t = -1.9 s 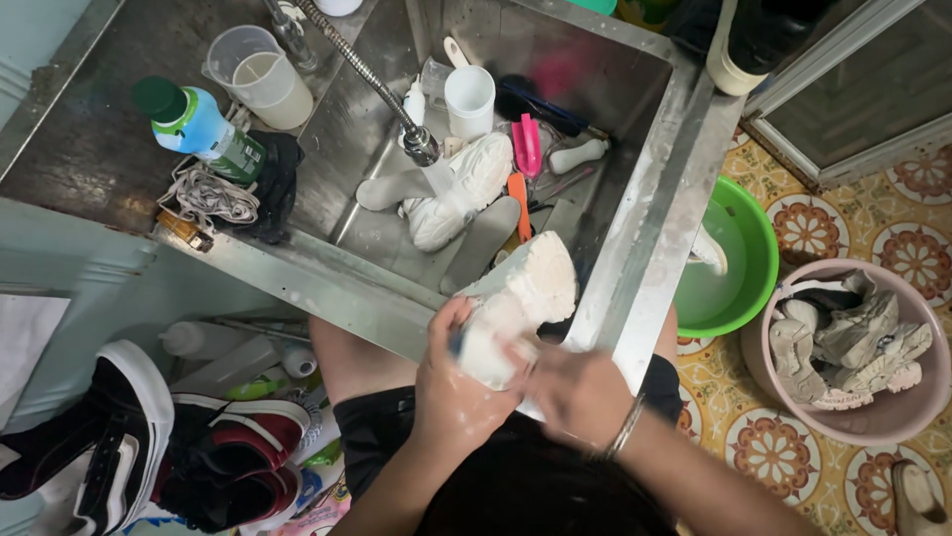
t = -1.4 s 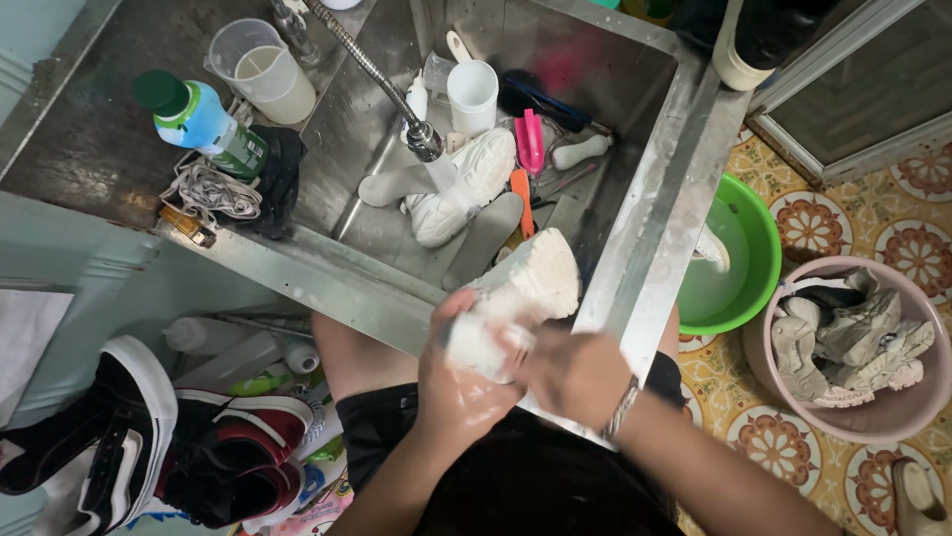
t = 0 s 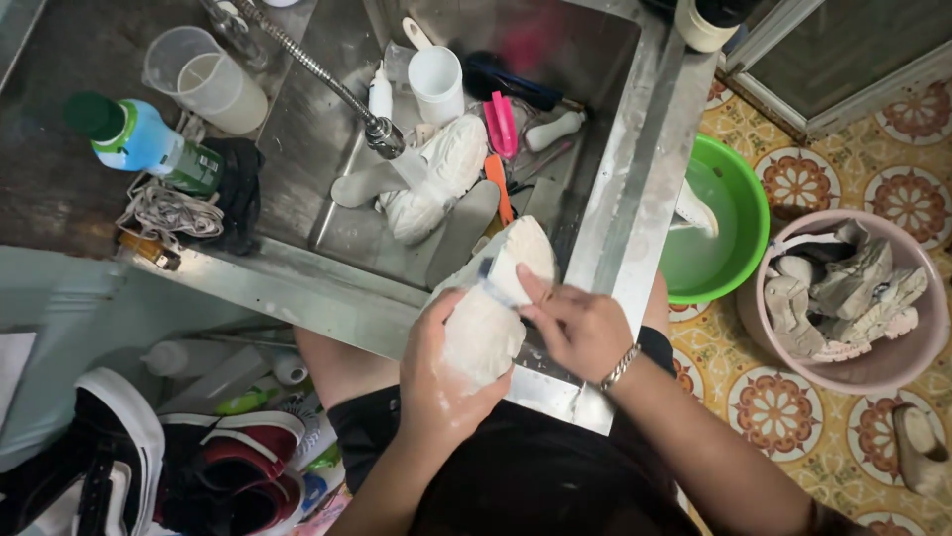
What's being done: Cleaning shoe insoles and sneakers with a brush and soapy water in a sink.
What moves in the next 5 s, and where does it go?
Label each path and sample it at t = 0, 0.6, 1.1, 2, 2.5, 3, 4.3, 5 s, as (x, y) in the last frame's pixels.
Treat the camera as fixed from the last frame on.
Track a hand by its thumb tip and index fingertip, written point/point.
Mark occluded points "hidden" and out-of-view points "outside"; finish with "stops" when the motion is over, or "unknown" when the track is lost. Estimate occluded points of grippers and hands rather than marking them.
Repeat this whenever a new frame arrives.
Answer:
small white scrub brush: (509, 280) (472, 285) (486, 318) (535, 307) (523, 326) (514, 355) (522, 338) (474, 385)
left hand: (503, 365)/(453, 294) (502, 365)/(445, 291) (511, 359)/(457, 284) (503, 357)/(469, 277) (499, 362)/(466, 281) (505, 371)/(464, 294) (505, 373)/(458, 303) (498, 390)/(459, 321)
right hand: (523, 330)/(505, 315) (502, 321)/(481, 279) (514, 365)/(497, 340) (549, 357)/(541, 316) (533, 383)/(523, 338) (544, 399)/(532, 361) (540, 396)/(528, 349) (523, 407)/(509, 362)

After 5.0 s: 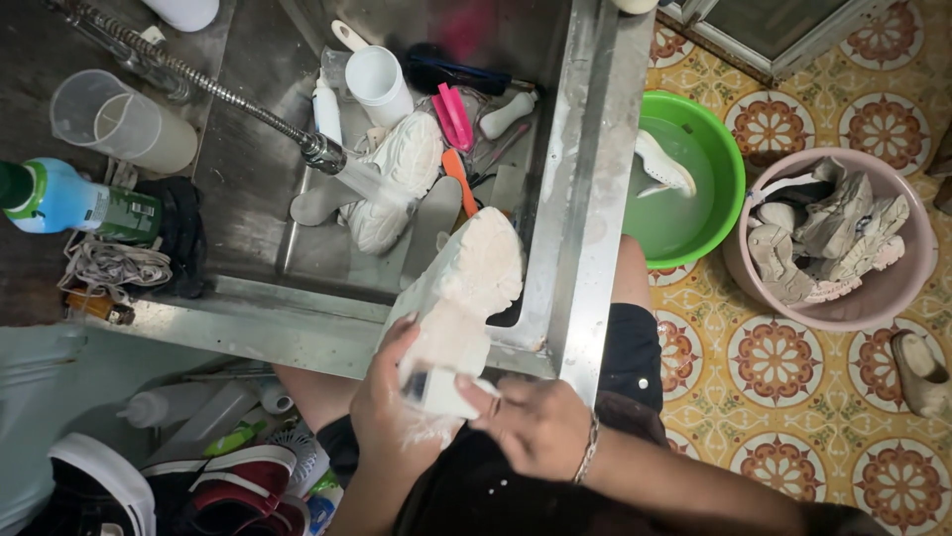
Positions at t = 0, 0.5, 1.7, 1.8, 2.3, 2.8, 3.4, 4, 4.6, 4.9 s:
white soapy sneaker: (455, 302) (446, 323) (423, 191) (424, 204) (427, 193) (425, 196) (448, 184) stops
small white scrub brush: (440, 392) (483, 300) (506, 235) (504, 235) (517, 220) (503, 203) (495, 196) (491, 204) hidden hidden
grey shoe insole: (431, 228) (431, 228) (431, 228) (431, 228) (431, 228) (431, 228) (431, 228) (431, 240) (303, 395) (306, 395)
left hand: (466, 393)/(411, 332) (461, 400)/(399, 348) (394, 219)/(367, 171) (405, 214)/(376, 173) (396, 180)/(382, 163) (328, 194)/(337, 201) (414, 219)/(417, 221) (433, 246)/(429, 244) (367, 377)/(364, 348) (373, 390)/(359, 352)
right hand: (494, 405)/(470, 364) (513, 341)/(495, 300) (529, 273)/(517, 235) (530, 272)/(517, 232) (539, 260)/(531, 218) (527, 239)/(517, 201) (521, 233)/(511, 191) (517, 235)/(506, 195) (476, 288)/(475, 281) (489, 298)/(492, 293)

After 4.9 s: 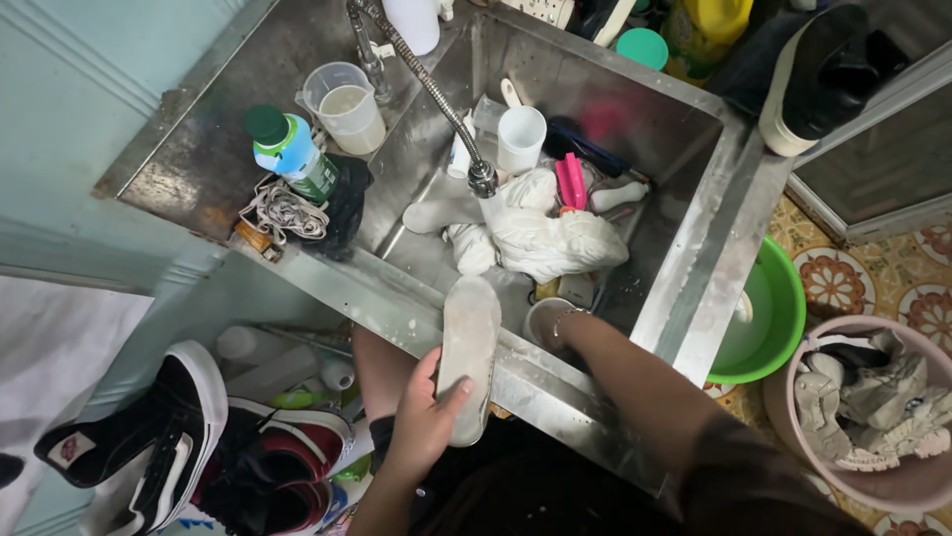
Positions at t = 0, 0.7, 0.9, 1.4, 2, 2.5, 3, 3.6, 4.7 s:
small white scrub brush: hidden (670, 284) (665, 280) (623, 310) (611, 308) (656, 263) (646, 285) (634, 314) (642, 314)
grey shoe insole: (469, 357) (633, 324) (642, 316) (650, 304) (649, 304) (648, 315) (651, 313) (658, 305) (659, 306)
left hand: (471, 382)/(461, 346) (603, 366)/(595, 309) (615, 366)/(629, 316) (610, 372)/(629, 336) (611, 372)/(623, 342) (614, 370)/(636, 333) (617, 373)/(637, 334) (607, 372)/(627, 340) (616, 375)/(628, 342)
right hand: (555, 345)/(556, 341) (700, 330)/(688, 277) (687, 311)/(686, 275) (662, 348)/(642, 306) (641, 346)/(624, 305) (685, 315)/(672, 270) (681, 340)/(661, 306) (627, 373)/(656, 321) (648, 357)/(660, 315)

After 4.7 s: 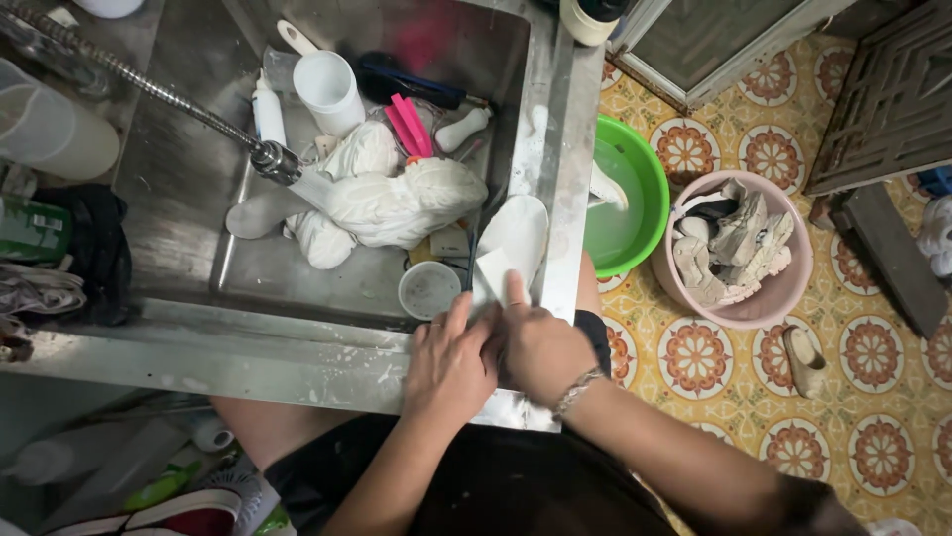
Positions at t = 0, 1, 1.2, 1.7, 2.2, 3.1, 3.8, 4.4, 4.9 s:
small white scrub brush: (497, 272) (489, 283) (476, 317) (493, 250) (506, 216) (493, 216) (488, 309) (497, 313) (508, 304)
left hand: (494, 345)/(496, 305) (496, 336)/(441, 304) (490, 337)/(442, 302) (495, 334)/(451, 299) (494, 337)/(481, 330) (494, 335)/(491, 317) (495, 334)/(453, 300) (492, 334)/(456, 282) (492, 340)/(469, 269)
right hand: (519, 314)/(513, 269) (533, 312)/(501, 273) (524, 338)/(488, 309) (546, 287)/(510, 248) (541, 237)/(520, 209) (516, 256)/(510, 212) (533, 339)/(499, 304) (543, 352)/(517, 323) (551, 367)/(526, 301)

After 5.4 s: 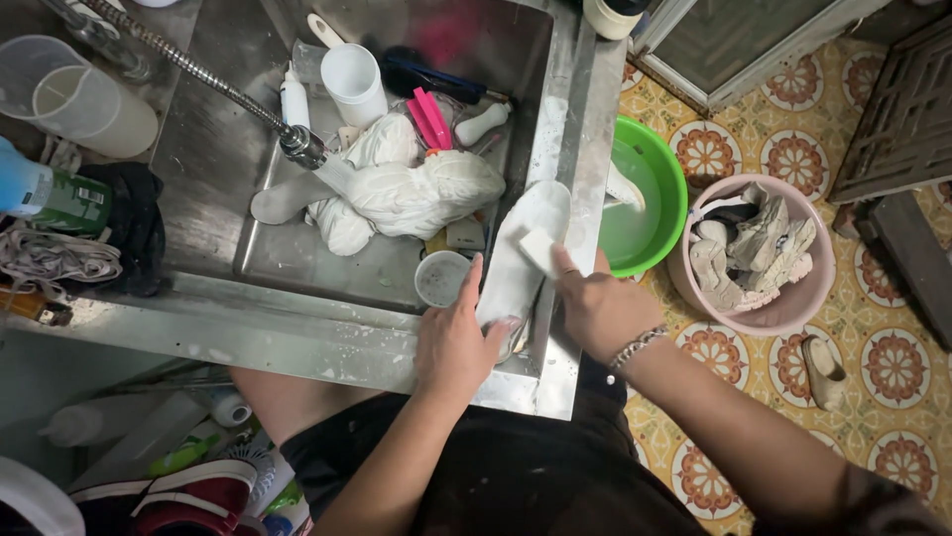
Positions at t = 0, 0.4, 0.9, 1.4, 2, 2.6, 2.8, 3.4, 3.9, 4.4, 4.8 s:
small white scrub brush: (540, 250) (506, 308) (564, 212) (502, 241) (425, 276) (410, 356) (427, 317) (422, 341) (436, 320) (448, 317) (443, 371)
grey shoe insole: (522, 256) (522, 253) (490, 268) (316, 322) (326, 325) (406, 314) (406, 307) (412, 310) (407, 310) (402, 308) (420, 309)
left hand: (509, 324)/(473, 252) (504, 329)/(471, 254) (478, 316)/(447, 264) (355, 393)/(326, 334) (380, 382)/(343, 325) (440, 362)/(384, 298) (445, 365)/(395, 301) (446, 374)/(395, 304) (451, 367)/(392, 304) (446, 371)/(380, 309) (440, 381)/(389, 306)
right hand: (562, 297)/(559, 249) (560, 312)/(549, 247) (586, 250)/(580, 216) (450, 285)/(452, 279) (458, 305)/(434, 271) (451, 374)/(432, 345) (460, 353)/(445, 325) (457, 362)/(435, 327) (479, 357)/(452, 330) (475, 365)/(459, 340) (481, 382)/(454, 345)

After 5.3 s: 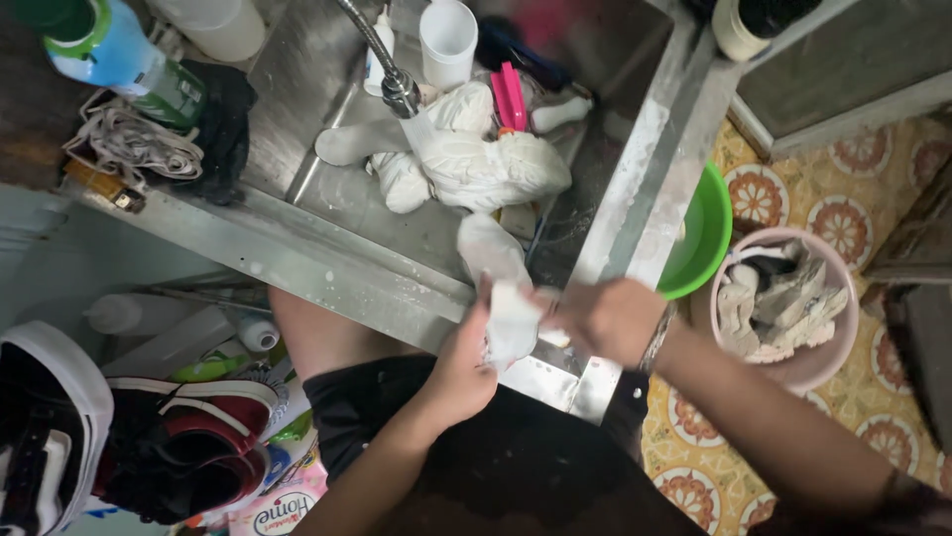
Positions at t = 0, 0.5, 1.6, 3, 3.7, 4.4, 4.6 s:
small white scrub brush: (513, 304) (519, 294) (524, 341) (444, 337) (462, 319) (471, 299) (467, 305)
grey shoe insole: (500, 286) (502, 298) (506, 291) (457, 305) (465, 311) (460, 328) (461, 333)
left hand: (502, 354)/(487, 273) (504, 366)/(487, 289) (516, 359)/(478, 277) (449, 358)/(446, 315) (446, 357)/(453, 301) (437, 393)/(446, 330) (436, 385)/(445, 354)
right hand: (555, 338)/(521, 301) (559, 327)/(525, 313) (559, 361)/(538, 330) (486, 363)/(469, 334) (494, 340)/(483, 323) (496, 327)/(477, 290) (493, 337)/(474, 300)

